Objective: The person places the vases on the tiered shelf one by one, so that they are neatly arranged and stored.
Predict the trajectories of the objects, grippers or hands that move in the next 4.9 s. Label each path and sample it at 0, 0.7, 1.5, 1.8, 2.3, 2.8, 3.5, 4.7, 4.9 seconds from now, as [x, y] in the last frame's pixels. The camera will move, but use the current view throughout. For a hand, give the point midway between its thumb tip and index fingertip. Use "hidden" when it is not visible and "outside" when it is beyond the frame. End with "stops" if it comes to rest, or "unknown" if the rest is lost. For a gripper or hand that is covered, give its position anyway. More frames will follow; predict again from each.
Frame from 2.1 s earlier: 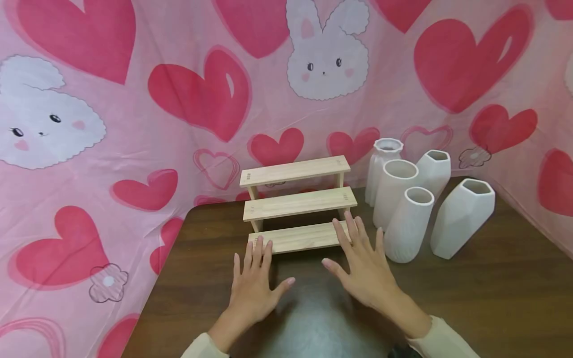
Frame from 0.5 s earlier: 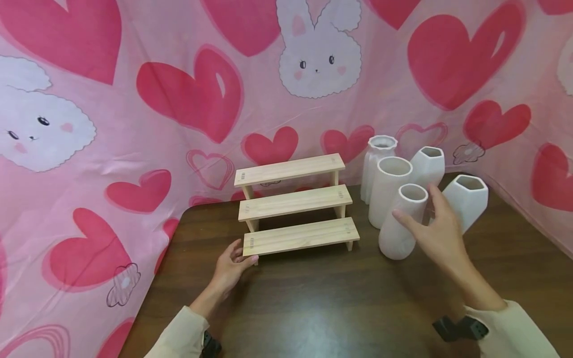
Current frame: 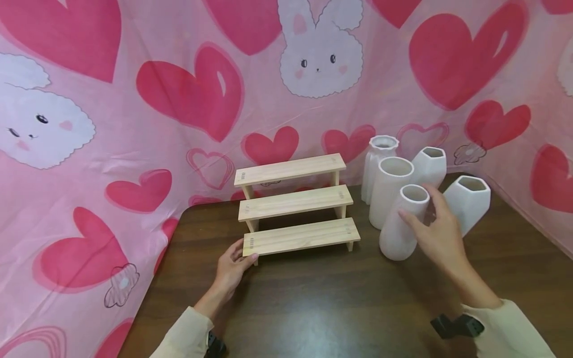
white tapered textured vase: [402, 223] [402, 225] [343, 223] [306, 216] [277, 215] [271, 216] stops
right hand: [414, 198] [413, 198] [350, 194] [306, 189] [269, 187] [261, 189] [256, 192] [355, 171] [393, 164]

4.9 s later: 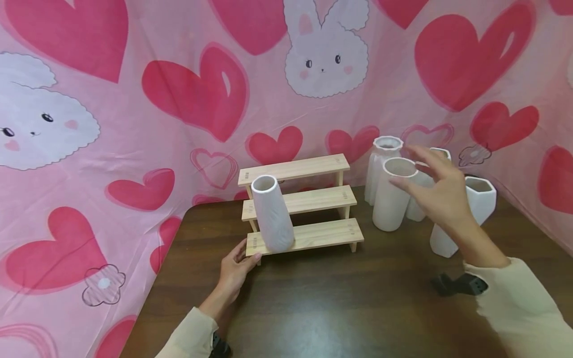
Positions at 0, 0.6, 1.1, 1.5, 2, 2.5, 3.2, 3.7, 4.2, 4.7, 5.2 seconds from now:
white faceted vase: [479, 205] [479, 205] [460, 213] [461, 215] [449, 214] [422, 212] [388, 205] [355, 200] [331, 200] [323, 204] [321, 205]
right hand: [400, 163] [476, 180] [468, 189] [471, 189] [460, 186] [435, 183] [396, 175] [353, 170] [325, 172] [315, 176] [313, 178]

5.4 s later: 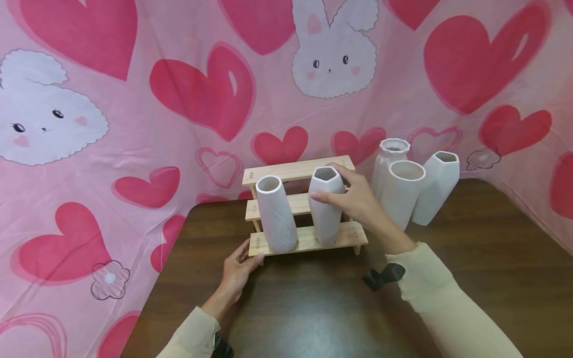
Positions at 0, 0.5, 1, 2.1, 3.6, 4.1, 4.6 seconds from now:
white cylindrical vase: [401, 194] [401, 194] [401, 194] [401, 194] [399, 195] [398, 198] [390, 184]
right hand: [319, 180] [338, 176] [375, 170] [415, 167] [406, 172] [402, 174] [401, 158]

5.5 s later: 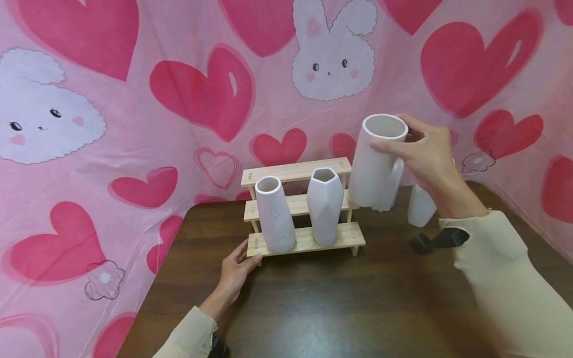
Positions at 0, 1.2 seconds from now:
white cylindrical vase: [375, 162] [327, 137]
right hand: [380, 130] [326, 108]

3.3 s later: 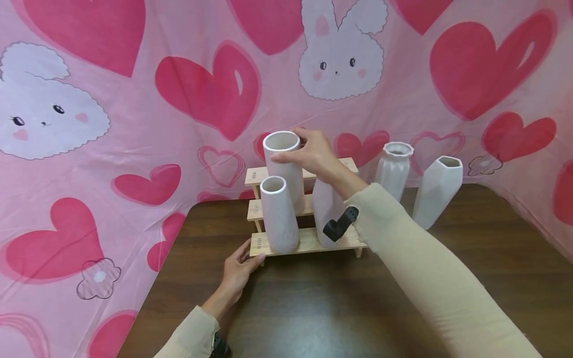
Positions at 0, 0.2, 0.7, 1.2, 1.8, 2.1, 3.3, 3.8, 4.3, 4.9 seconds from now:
right hand: [277, 147] [276, 146] [281, 144] [317, 139] [367, 149] [391, 152] [443, 167] [444, 166] [443, 167] [450, 161]

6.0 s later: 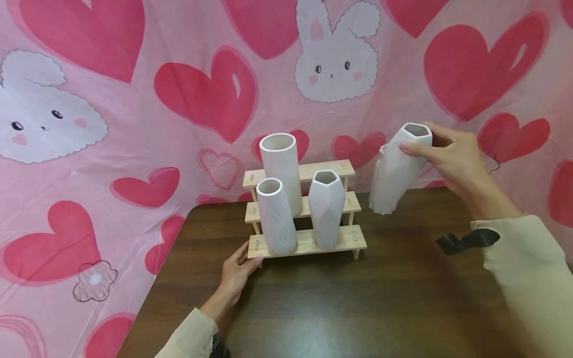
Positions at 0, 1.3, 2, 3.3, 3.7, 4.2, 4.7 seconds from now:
white faceted vase: [403, 162] [343, 155] [336, 157] stops
right hand: [410, 135] [342, 132] [331, 136] [370, 139] [394, 136] [401, 140] [392, 152]

